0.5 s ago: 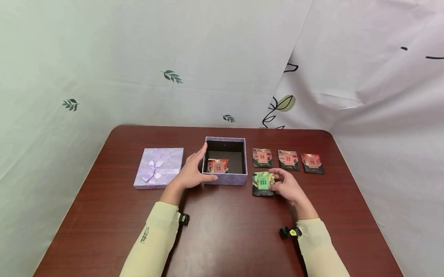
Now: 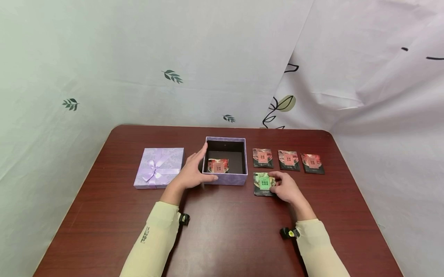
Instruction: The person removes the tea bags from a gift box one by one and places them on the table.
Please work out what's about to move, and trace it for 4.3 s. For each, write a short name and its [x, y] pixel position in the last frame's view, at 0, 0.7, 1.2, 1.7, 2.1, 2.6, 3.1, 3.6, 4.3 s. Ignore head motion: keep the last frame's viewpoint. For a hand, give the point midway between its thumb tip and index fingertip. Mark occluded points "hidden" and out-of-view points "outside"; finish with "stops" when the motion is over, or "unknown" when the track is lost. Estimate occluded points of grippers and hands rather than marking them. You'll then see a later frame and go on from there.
right hand: [268, 183] [271, 179] [264, 164] [245, 159] [230, 161] [220, 162] [215, 160] stops

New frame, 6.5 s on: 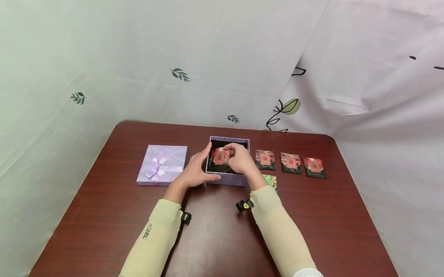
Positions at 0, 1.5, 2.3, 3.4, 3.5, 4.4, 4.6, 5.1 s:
red tea bag: [221, 159] [245, 159] [259, 166] [274, 175] [275, 176] [289, 184] [290, 186] [291, 189]
right hand: [221, 156] [250, 157] [265, 165] [279, 175] [281, 176] [294, 182] [296, 183] [296, 188]

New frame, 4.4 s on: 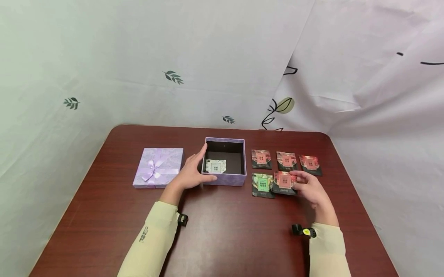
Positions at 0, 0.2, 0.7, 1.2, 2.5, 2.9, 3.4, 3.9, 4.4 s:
right hand: [290, 180] [291, 181] [292, 186] [293, 185] [250, 163] [233, 164] [221, 161] [216, 162] [215, 164]

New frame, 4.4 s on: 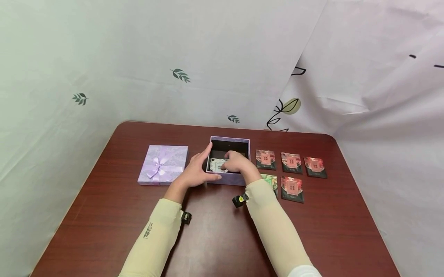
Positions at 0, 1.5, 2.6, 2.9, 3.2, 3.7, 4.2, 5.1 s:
white tea bag: [219, 165] [217, 164] [227, 157] [233, 157] [239, 156] [245, 160] [252, 166] [277, 175]
right hand: [219, 163] [217, 163] [227, 152] [233, 152] [240, 152] [247, 158] [255, 164] [280, 173]

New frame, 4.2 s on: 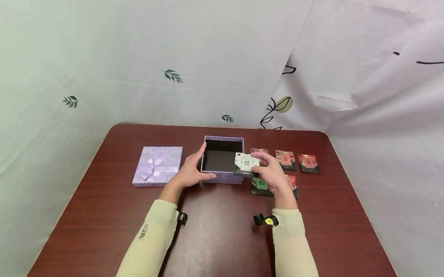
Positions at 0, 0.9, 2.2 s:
white tea bag: [246, 164] [271, 172] [308, 187]
right hand: [249, 162] [274, 170] [314, 185]

